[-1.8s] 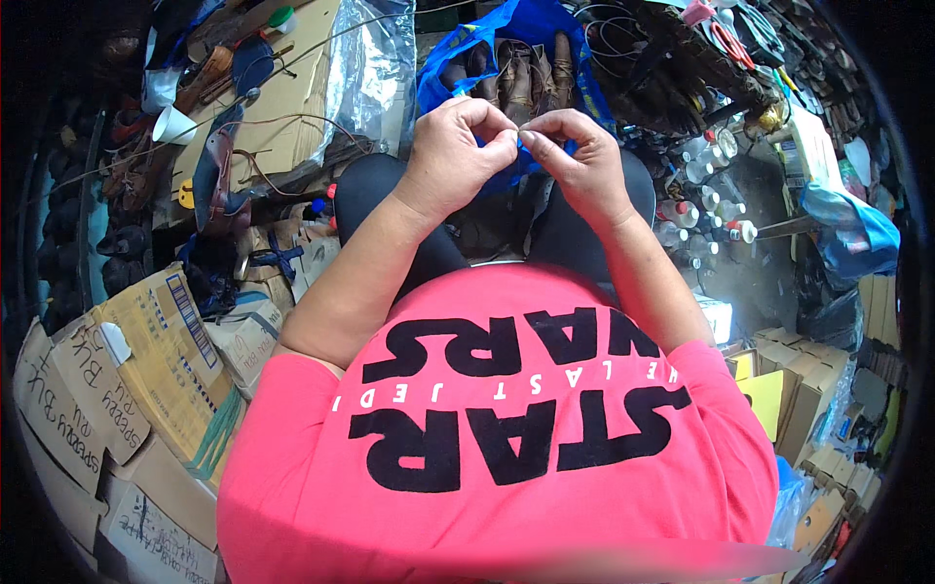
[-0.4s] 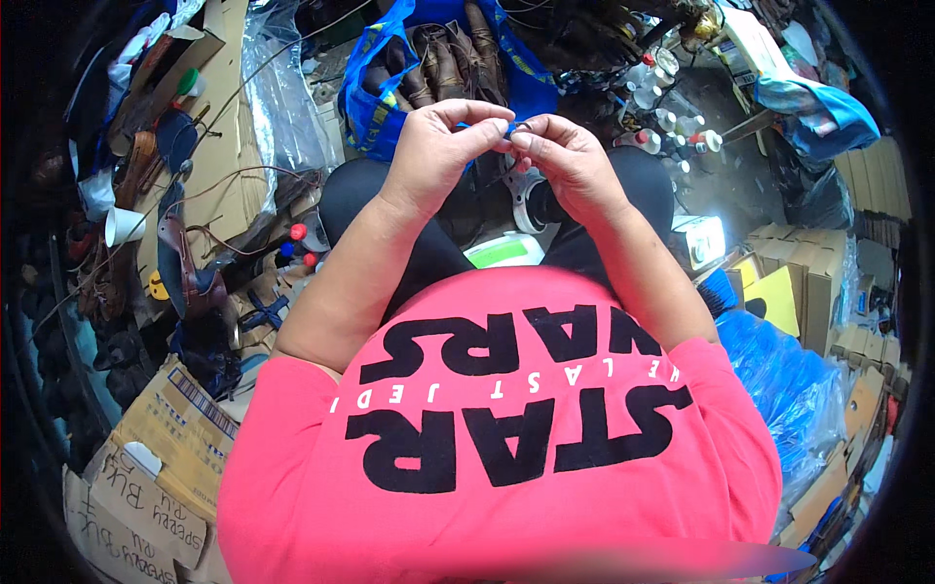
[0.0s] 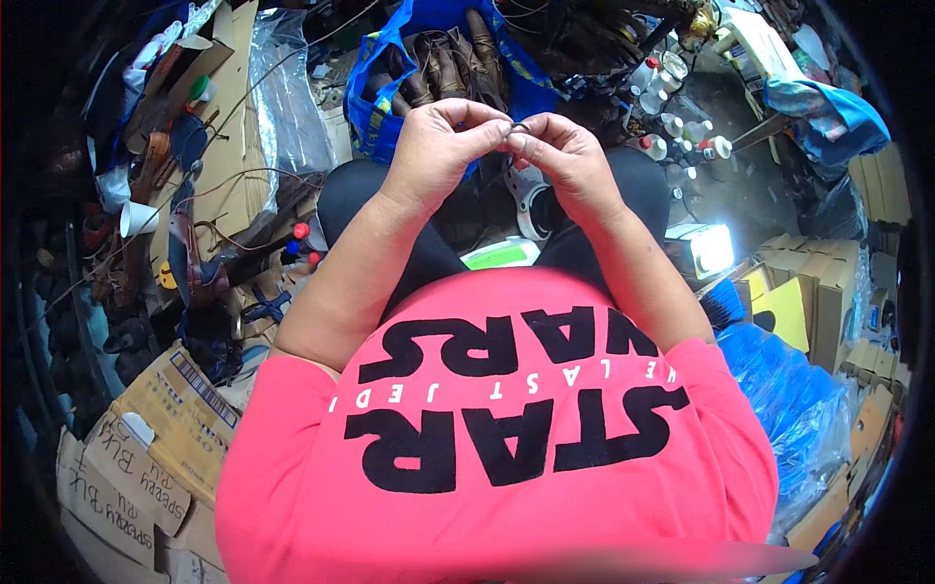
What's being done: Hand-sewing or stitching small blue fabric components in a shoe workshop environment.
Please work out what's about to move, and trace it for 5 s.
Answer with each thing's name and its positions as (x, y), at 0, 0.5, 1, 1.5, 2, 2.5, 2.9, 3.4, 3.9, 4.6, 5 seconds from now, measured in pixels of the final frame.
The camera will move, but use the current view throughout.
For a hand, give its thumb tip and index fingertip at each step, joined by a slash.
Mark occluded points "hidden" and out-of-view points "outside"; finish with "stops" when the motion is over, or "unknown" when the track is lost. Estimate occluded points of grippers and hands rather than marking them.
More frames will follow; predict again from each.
short brown cord: (514, 127) (526, 115) (501, 107) (480, 116) (472, 144) (472, 137) (474, 138) (470, 135) stops
left hand: (504, 126)/(508, 121) (516, 115)/(514, 116) (487, 100)/(491, 91) (470, 119)/(471, 115) (457, 138)/(456, 135) (462, 139)/(461, 136) (462, 133)/(466, 124) (461, 136)/(459, 133) (461, 142)/(462, 127) (450, 137)/(449, 129) (452, 139)/(454, 130)
right hand: (519, 139)/(514, 136) (529, 128)/(524, 124) (516, 115)/(508, 114) (490, 128)/(483, 125) (486, 129)/(472, 119) (482, 139)/(481, 140) (488, 131)/(479, 133) (480, 136)/(477, 135) (494, 128)/(471, 135) (476, 142)/(481, 142) (477, 142)/(480, 141)

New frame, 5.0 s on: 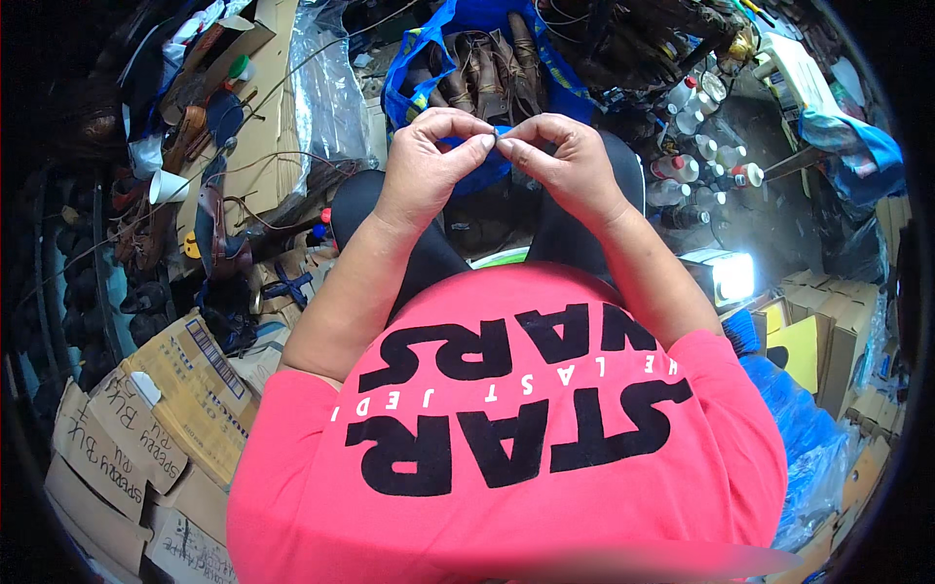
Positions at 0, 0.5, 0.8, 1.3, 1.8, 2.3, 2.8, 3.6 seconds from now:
right hand: (507, 147)/(510, 146) (510, 144)/(502, 148) (513, 145)/(503, 148) (524, 139)/(505, 138) (509, 142)/(510, 131) (511, 145)/(509, 146) (518, 155)/(505, 163) (524, 136)/(513, 146)

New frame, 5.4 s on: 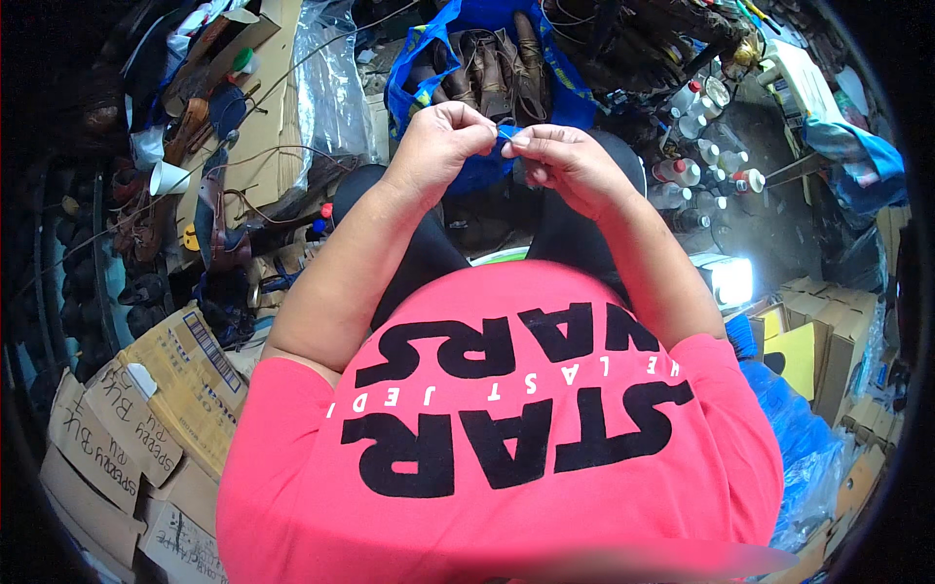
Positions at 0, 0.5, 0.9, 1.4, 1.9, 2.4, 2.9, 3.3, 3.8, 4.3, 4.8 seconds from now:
right hand: (522, 134)/(512, 147) (523, 141)/(514, 151) (520, 135)/(508, 146) (515, 135)/(506, 146) (514, 136)/(507, 148) (514, 146)/(505, 159) (513, 139)/(506, 149) (510, 138)/(504, 149) (509, 150)/(512, 155) (507, 148)/(507, 153) (510, 141)/(509, 150)

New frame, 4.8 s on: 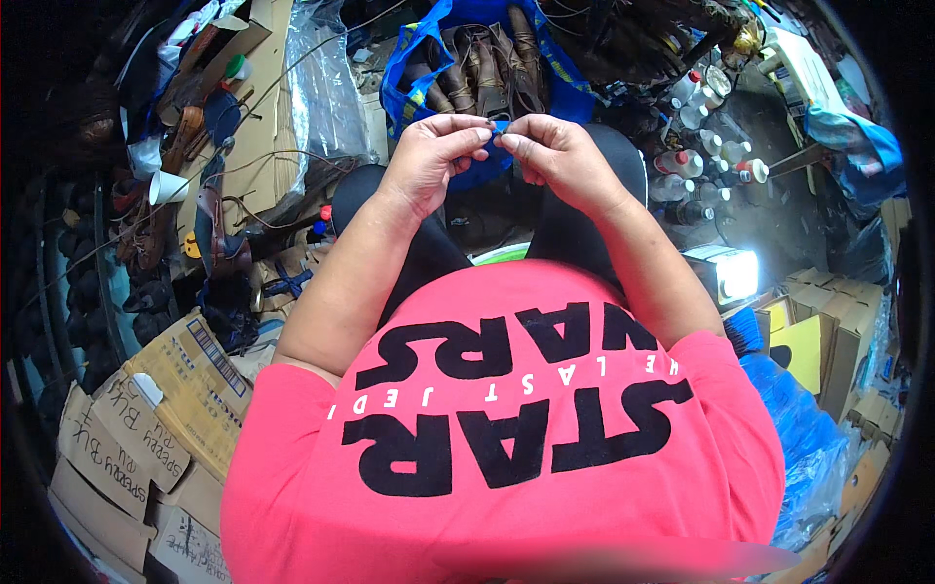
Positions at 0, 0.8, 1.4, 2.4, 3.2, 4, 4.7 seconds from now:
left hand: (481, 131)/(486, 123) (483, 129)/(486, 122) (478, 134)/(474, 131) (482, 130)/(485, 126) (480, 131)/(486, 119) (476, 123)/(481, 121) (467, 116)/(477, 115)
right hand: (505, 140)/(504, 149) (507, 139)/(509, 143) (511, 139)/(516, 139) (517, 129)/(514, 108) (512, 126)/(509, 132) (512, 137)/(503, 133) (509, 144)/(506, 156)

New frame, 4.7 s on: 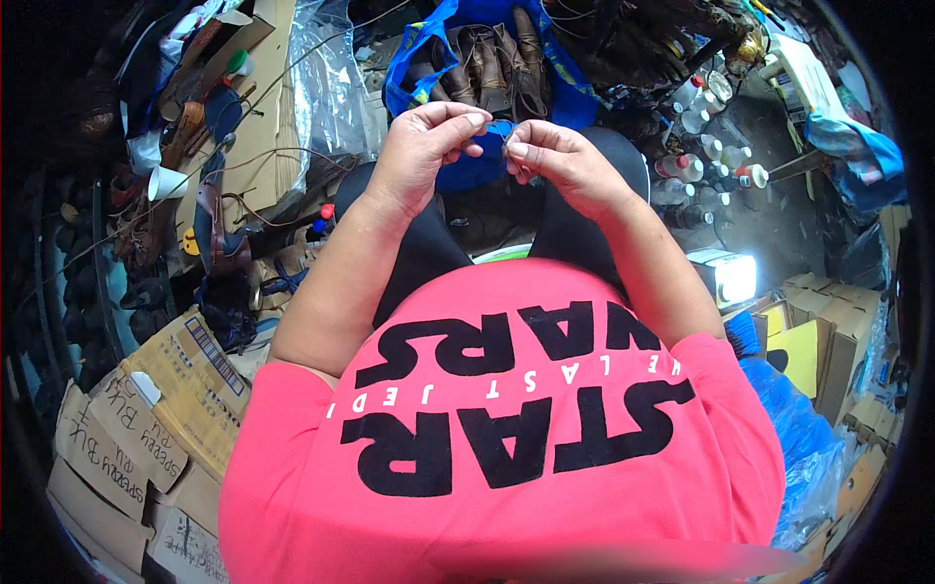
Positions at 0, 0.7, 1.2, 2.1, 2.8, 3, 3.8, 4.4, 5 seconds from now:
left hand: (473, 117)/(482, 116) (463, 130)/(473, 123) (480, 130)/(489, 128) (481, 135)/(486, 126) (484, 145)/(483, 138) (480, 142)/(482, 133) (479, 141)/(481, 135) (481, 138)/(483, 132) (488, 143)/(488, 136)
right hand: (515, 146)/(511, 158) (509, 152)/(508, 157) (512, 158)/(510, 167) (517, 150)/(507, 146) (508, 145)/(508, 137) (505, 142)/(504, 141) (504, 143)/(502, 132) (511, 135)/(509, 131) (506, 144)/(508, 139)

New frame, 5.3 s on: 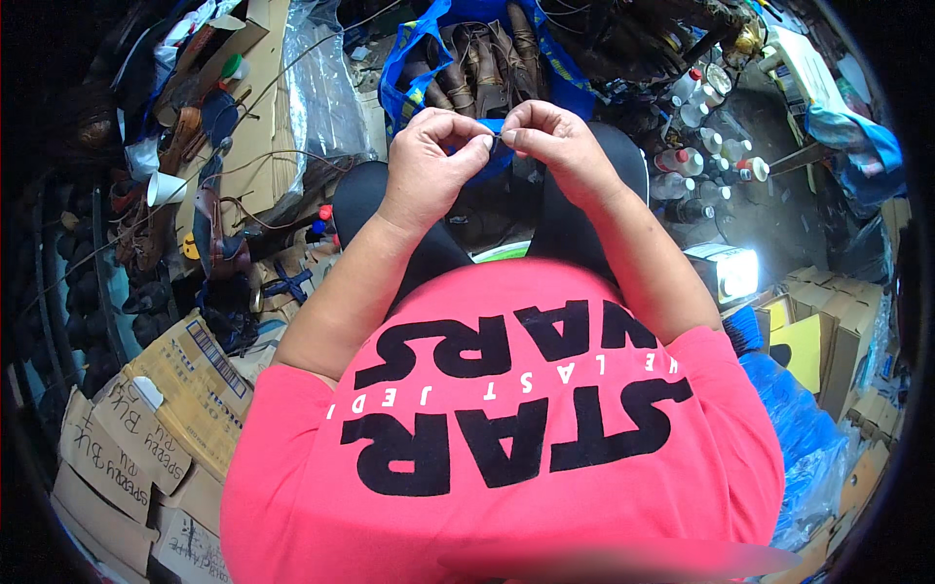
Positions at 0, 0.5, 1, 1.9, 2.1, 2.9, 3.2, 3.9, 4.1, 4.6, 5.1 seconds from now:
left hand: (483, 142)/(483, 137) (481, 141)/(481, 136) (483, 130)/(485, 126) (478, 127)/(481, 118) (480, 129)/(482, 121) (489, 134)/(489, 132) (485, 131)/(485, 128) (483, 137)/(482, 129) (486, 140)/(482, 133) (472, 129)/(476, 115) (489, 142)/(489, 129)

